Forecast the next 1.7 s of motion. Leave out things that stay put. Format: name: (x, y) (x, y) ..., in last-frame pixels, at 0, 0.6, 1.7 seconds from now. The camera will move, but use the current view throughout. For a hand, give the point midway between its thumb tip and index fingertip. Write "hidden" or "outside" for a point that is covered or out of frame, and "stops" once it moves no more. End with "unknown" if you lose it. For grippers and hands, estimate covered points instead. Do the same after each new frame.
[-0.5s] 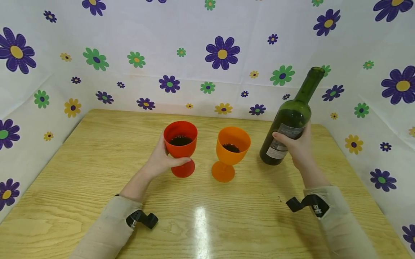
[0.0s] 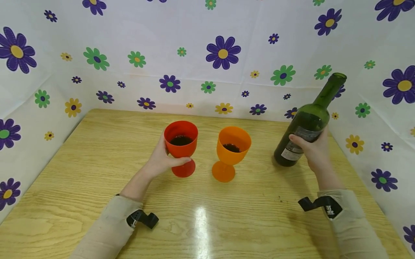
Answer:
green wine bottle: (307, 124) (317, 126) hidden
right hand: (299, 126) (309, 127) unknown

